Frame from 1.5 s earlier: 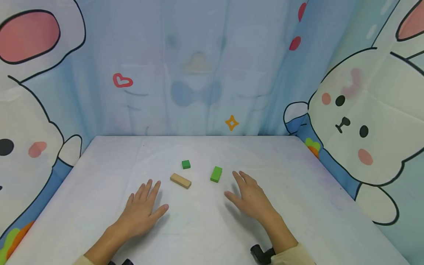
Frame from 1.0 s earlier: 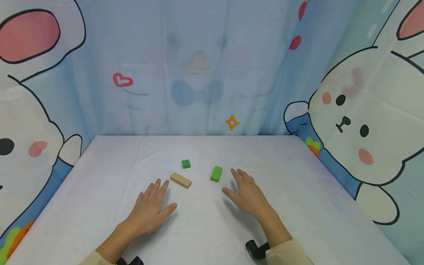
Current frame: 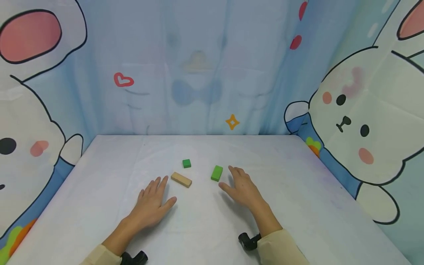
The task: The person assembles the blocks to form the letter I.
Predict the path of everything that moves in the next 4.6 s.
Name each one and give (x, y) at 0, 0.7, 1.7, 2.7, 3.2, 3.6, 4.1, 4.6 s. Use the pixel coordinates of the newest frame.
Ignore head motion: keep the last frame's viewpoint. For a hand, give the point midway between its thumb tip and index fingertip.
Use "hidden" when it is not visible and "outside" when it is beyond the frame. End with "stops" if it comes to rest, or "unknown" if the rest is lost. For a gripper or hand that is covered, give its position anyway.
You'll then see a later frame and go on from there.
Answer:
left hand: (184, 185) (187, 180) (191, 177) stops

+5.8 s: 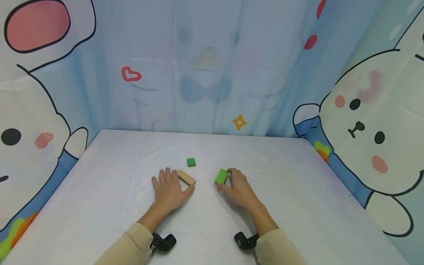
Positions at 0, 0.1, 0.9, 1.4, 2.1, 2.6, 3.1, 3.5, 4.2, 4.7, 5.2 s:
light green rectangular block: (221, 177) (221, 177) (216, 183) (214, 187) (211, 193) (210, 197) (208, 201) (208, 204) stops
right hand: (235, 176) (234, 176) (229, 181) (227, 185) (224, 191) (222, 194) (220, 199) (220, 201) (220, 202) (222, 204) (222, 205)

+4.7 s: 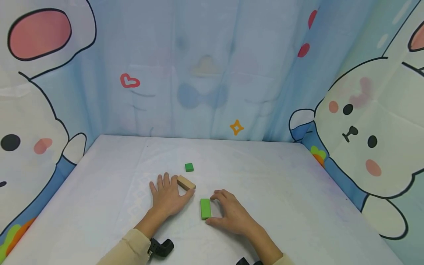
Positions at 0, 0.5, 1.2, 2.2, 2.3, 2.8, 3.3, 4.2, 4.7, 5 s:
long natural wood block: (186, 183) (190, 185) (195, 186) (200, 186) stops
left hand: (197, 181) (201, 183) (206, 184) (212, 183) stops

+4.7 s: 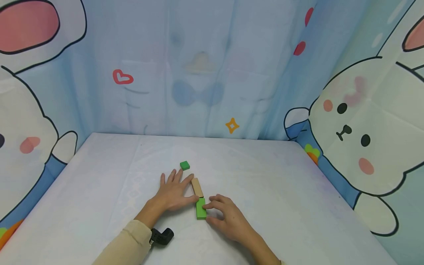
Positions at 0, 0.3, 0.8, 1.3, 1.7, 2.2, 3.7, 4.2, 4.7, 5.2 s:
right hand: (216, 211) (216, 211) (216, 211) (216, 211) (217, 211) (217, 211) (215, 206) (215, 199) (213, 193) (212, 193)

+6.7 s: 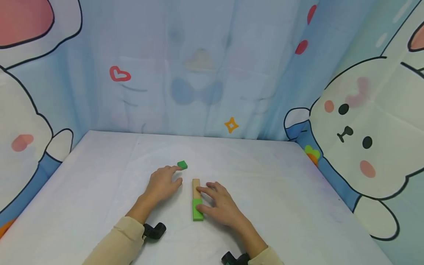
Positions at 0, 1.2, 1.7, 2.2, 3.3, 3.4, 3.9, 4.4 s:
small dark green square block: (182, 165) (182, 166) (183, 166) (183, 166) (192, 166) (193, 166) (195, 169) (195, 170)
left hand: (194, 172) (193, 166) (193, 164) (193, 165) (201, 165) (202, 165) (204, 167) (204, 167)

